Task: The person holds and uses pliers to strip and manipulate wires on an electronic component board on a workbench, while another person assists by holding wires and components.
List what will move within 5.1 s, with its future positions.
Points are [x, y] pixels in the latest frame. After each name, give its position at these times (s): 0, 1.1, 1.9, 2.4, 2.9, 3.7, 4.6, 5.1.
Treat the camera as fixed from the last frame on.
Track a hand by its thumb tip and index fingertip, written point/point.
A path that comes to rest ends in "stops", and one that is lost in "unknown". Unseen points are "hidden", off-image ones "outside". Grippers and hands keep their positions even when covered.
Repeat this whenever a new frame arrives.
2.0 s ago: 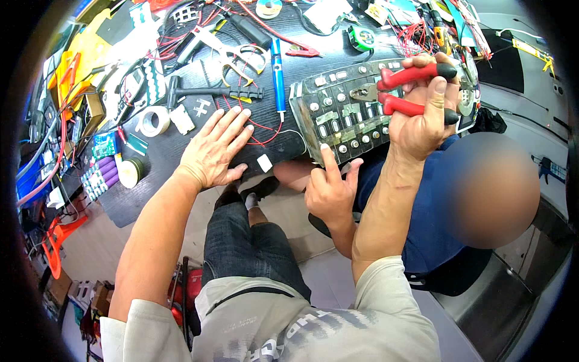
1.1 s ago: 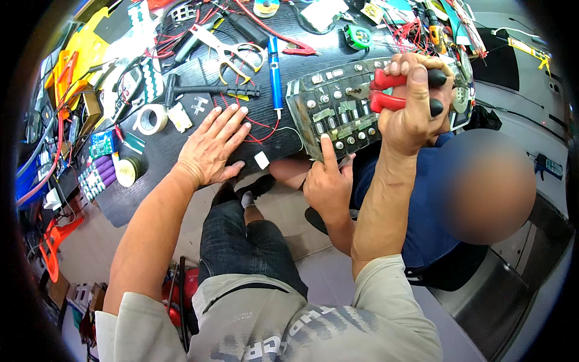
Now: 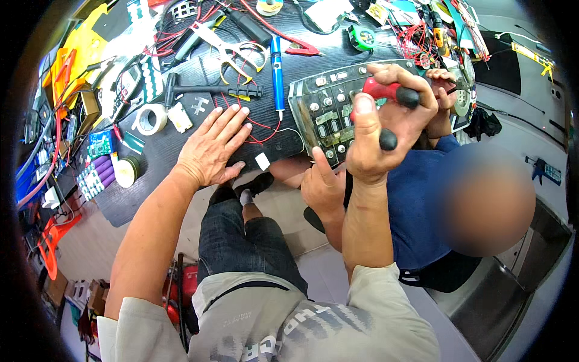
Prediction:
red-handled pliers: [378, 104] [400, 103] [398, 104] [402, 93] [373, 67] [404, 96] [526, 209] [379, 232]
right hand: [357, 95]/[402, 70] [445, 98]/[442, 86] [422, 95]/[455, 78] [425, 65]/[438, 64] [363, 47]/[363, 33] [437, 80]/[444, 78] unknown

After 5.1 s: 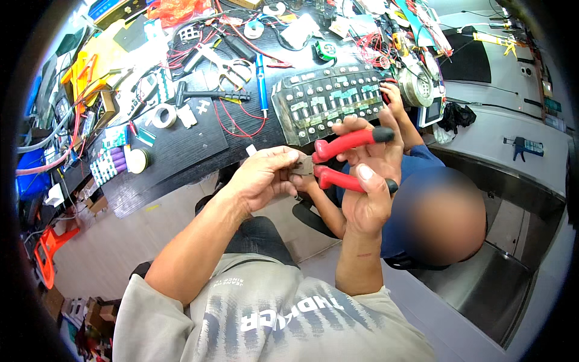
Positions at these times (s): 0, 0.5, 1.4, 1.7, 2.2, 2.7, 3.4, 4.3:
red-handled pliers: [337, 163] [363, 84] [355, 81] [345, 90] [349, 79] [317, 106] [314, 166] [360, 98]
small nickel strip piece: [295, 164] [269, 148] [233, 126] stops
left hand: [293, 149]/[305, 156] [225, 118]/[226, 133] [216, 118]/[214, 138] [218, 120]/[215, 139] [219, 119]/[217, 139] [219, 117]/[216, 137] [224, 116]/[222, 133] [196, 143]/[195, 148]
right hand: [364, 167]/[381, 112] [379, 79]/[407, 57] [368, 66]/[375, 62] [359, 79]/[370, 76] [362, 59]/[364, 58] [314, 97]/[327, 99] [344, 173]/[352, 166] [368, 91]/[397, 83]

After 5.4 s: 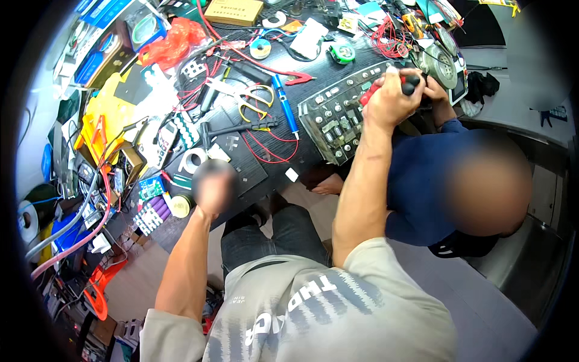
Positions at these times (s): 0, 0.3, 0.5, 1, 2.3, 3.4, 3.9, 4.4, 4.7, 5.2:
red-handled pliers: [380, 91] [429, 15] [323, 140] [296, 184] [380, 100] [380, 96] [371, 107] [327, 147] [310, 153] [421, 121]
left hand: [225, 186]/[228, 186] [227, 169]/[221, 188] [233, 162]/[238, 177] [264, 149]/[279, 172] [229, 160]/[224, 182] [231, 160]/[226, 183] [230, 164]/[225, 187] [225, 162]/[220, 186] [221, 159]/[220, 181] [226, 161]/[230, 179]
right hand: [390, 65]/[398, 70] outside [332, 102]/[334, 98] [298, 190]/[319, 131] [392, 83]/[414, 71] [393, 67]/[402, 74] [385, 87]/[395, 92] [314, 133]/[328, 140] [306, 151]/[306, 143] [423, 99]/[428, 99]

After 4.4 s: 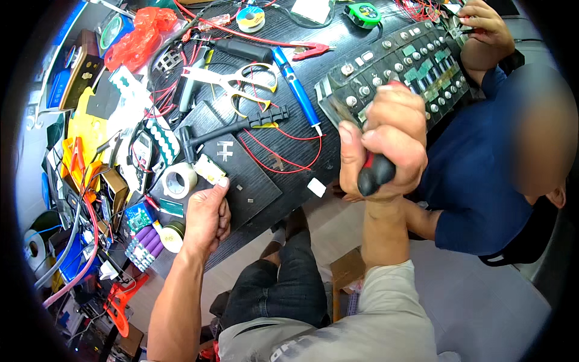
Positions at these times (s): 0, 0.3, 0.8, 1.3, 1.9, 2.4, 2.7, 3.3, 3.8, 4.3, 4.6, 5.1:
red-handled pliers: [373, 145] [341, 158] hidden [358, 258] [484, 157] [453, 74] [451, 63] [443, 47] [441, 44] [433, 33] outside [452, 13]
left hand: [220, 179]/[217, 213] [215, 176]/[217, 205] [223, 177]/[231, 200] [275, 225]/[291, 219] [290, 172]/[297, 181] [238, 172]/[242, 194] [240, 175]/[244, 195] [241, 175]/[244, 197] [242, 178]/[244, 201] [242, 174]/[244, 198] [242, 174]/[245, 196] [241, 171]/[247, 191]
right hand: [344, 122]/[374, 133] [333, 154]/[332, 141] unknown

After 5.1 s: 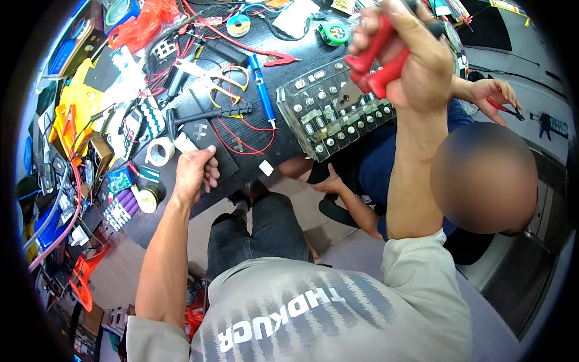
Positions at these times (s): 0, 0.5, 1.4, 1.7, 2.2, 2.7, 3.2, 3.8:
red-handled pliers: [375, 65] [325, 196] [337, 87] [323, 78] [330, 74] [318, 77] [325, 77] [297, 86]
left hand: [212, 147]/[214, 165] [264, 180]/[279, 185] [203, 160]/[205, 173] stops
right hand: [396, 6]/[378, 9] [380, 180]/[370, 148] [357, 84]/[380, 21] [327, 82]/[341, 20] [344, 59]/[347, 26] [290, 57]/[305, 43] [332, 70]/[349, 15] [288, 91]/[293, 35]

